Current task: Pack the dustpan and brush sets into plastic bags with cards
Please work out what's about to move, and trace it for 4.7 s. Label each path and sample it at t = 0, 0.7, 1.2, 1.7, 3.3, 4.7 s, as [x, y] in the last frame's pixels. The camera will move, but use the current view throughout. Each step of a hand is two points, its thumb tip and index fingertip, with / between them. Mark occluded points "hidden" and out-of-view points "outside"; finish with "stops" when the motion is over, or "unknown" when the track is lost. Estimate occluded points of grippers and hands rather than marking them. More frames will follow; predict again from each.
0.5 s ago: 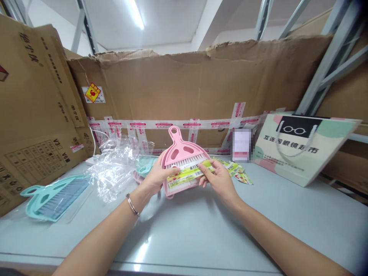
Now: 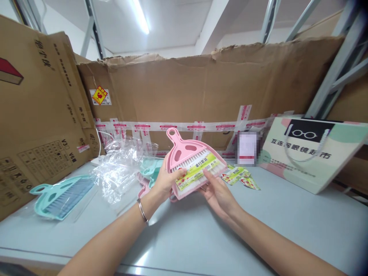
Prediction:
pink dustpan and brush set: [191, 163] [208, 159] [205, 161] [206, 162] [191, 181] [194, 165]
green and yellow label card: [197, 172] [211, 166] [208, 168] [209, 168] [195, 185] [195, 173]
clear plastic bag: hidden [118, 166] [119, 164] [120, 173] [172, 149] [192, 151]
left hand: [189, 170]/[178, 150] [143, 167]/[140, 163] [134, 174]/[133, 166] [140, 164]/[134, 162] [171, 158]/[174, 159] [187, 174]/[186, 161]
right hand: [203, 170]/[199, 165] [213, 164]/[216, 158] [211, 166]/[213, 160] [210, 166]/[212, 160] [197, 175]/[196, 177] [209, 166]/[206, 163]

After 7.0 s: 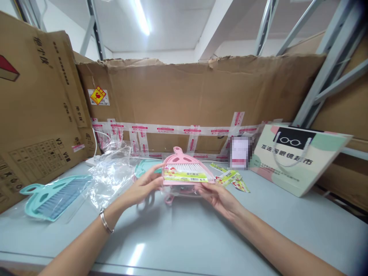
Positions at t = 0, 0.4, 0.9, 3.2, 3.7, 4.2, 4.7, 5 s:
pink dustpan and brush set: [185, 169] [188, 168] [188, 167] [335, 229] stops
green and yellow label card: [185, 176] [190, 178] [189, 181] outside stops
clear plastic bag: [185, 172] [188, 170] [189, 167] [352, 241] stops
teal dustpan: [147, 168] [147, 168] [147, 168] [158, 162] [187, 202] [170, 171] [161, 165] [152, 156]
teal brush with blue bristles: [183, 183] [183, 183] [183, 183] [183, 183] [183, 183] [183, 183] [183, 183] [203, 163]
left hand: [164, 179]/[167, 167] [172, 185]/[169, 178] [169, 179]/[165, 178] [136, 155]/[144, 156] [164, 163]/[172, 168] [158, 168]/[157, 165] [149, 163]/[146, 162] [141, 158]/[139, 154]
right hand: [200, 184]/[199, 181] [205, 182]/[201, 179] [208, 181]/[212, 168] [311, 182]/[323, 167] [205, 188]/[198, 182] [204, 170]/[196, 169] unknown

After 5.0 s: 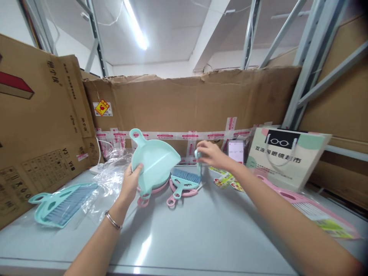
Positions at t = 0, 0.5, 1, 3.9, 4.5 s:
teal dustpan: [154, 161] [168, 178] [182, 187] [178, 184] [178, 184]
teal brush with blue bristles: [199, 164] [199, 188] [183, 186] [178, 183] [177, 183]
green and yellow label card: hidden hidden [227, 179] [227, 179] [231, 171]
left hand: [144, 163]/[142, 159] [162, 173]/[162, 169] [171, 180]/[173, 174] [170, 179]/[169, 177] [170, 179]/[169, 175]
right hand: [197, 159]/[195, 156] [200, 165]/[199, 162] [182, 163]/[183, 161] unknown

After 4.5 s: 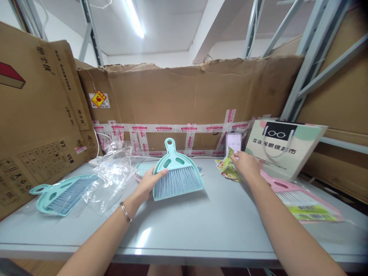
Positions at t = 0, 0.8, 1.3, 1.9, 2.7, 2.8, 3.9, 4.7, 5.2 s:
teal dustpan: [177, 174] [173, 166] [170, 166] [173, 166] [187, 163] [182, 168] [186, 166] [181, 167] [179, 177]
teal brush with blue bristles: [176, 172] [172, 163] [170, 163] [172, 163] [185, 159] [180, 164] [185, 162] [180, 163] [179, 174]
green and yellow label card: [228, 160] [178, 170] [177, 173] [176, 167] [190, 160] [186, 165] [194, 164] [188, 164] [177, 168]
clear plastic bag: [109, 184] [109, 184] [109, 184] [109, 184] [112, 170] [116, 168] [176, 145] [178, 154] [178, 169]
left hand: [169, 169]/[168, 166] [168, 167]/[166, 163] [160, 162]/[165, 162] [169, 170]/[165, 163] [110, 187]/[112, 189] [114, 173]/[116, 178] [177, 166]/[180, 168] [177, 173]/[176, 167] [168, 169]/[170, 172]
right hand: [231, 158]/[230, 161] [183, 167]/[186, 171] [188, 167]/[188, 166] [188, 168]/[194, 169] [192, 168]/[191, 165] [190, 170]/[187, 167] [189, 170]/[188, 167] [190, 169]/[189, 168] [191, 171]/[190, 172]

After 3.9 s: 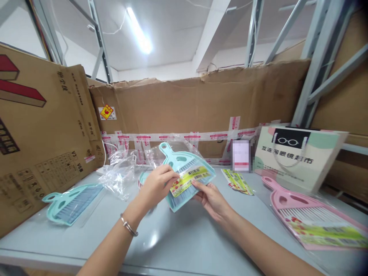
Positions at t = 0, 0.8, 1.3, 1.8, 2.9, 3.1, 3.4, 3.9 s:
teal dustpan: [187, 178] [183, 179] [182, 188] [180, 174] [178, 172] [177, 172] [177, 168] [178, 167]
teal brush with blue bristles: [186, 173] [181, 174] [181, 186] [179, 173] [178, 169] [177, 170] [177, 166] [178, 165]
green and yellow label card: [189, 179] [186, 178] [178, 181] [178, 170] stops
clear plastic bag: [173, 159] [177, 166] [178, 181] [179, 175] [177, 173] [176, 173] [176, 169] [177, 169]
left hand: [178, 177]/[181, 179] [178, 185]/[177, 178] [169, 180]/[172, 183] [167, 179]/[165, 184] [164, 177]/[162, 182] [162, 176]/[161, 181] [162, 176]/[165, 181] [163, 177]/[151, 162]
right hand: [190, 182]/[189, 178] [191, 180]/[191, 179] [193, 182]/[192, 183] [192, 182]/[191, 179] [191, 204]/[190, 170] [191, 212]/[187, 174] [195, 180]/[190, 180] [197, 177]/[211, 160]

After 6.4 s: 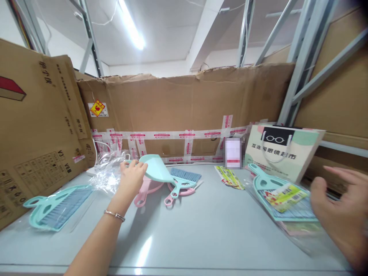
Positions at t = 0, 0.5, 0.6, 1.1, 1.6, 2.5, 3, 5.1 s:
teal dustpan: [155, 169] [179, 180] [181, 170] [150, 161] [146, 160] [186, 197] [185, 196] [174, 176]
teal brush with blue bristles: [184, 179] [182, 180] [182, 180] [179, 180] [189, 166] [185, 191] [185, 193] [173, 174]
left hand: [138, 171]/[147, 174] [161, 165]/[166, 168] [158, 159]/[159, 152] [136, 158]/[136, 153] [132, 158]/[129, 152] [174, 176]/[179, 172] [174, 176]/[179, 172] [161, 166]/[162, 164]
right hand: [318, 179]/[323, 164] [193, 170]/[189, 171] [195, 166]/[193, 167] [186, 181]/[181, 178] [186, 166]/[183, 165] [180, 164]/[186, 164] [183, 169]/[181, 173] unknown

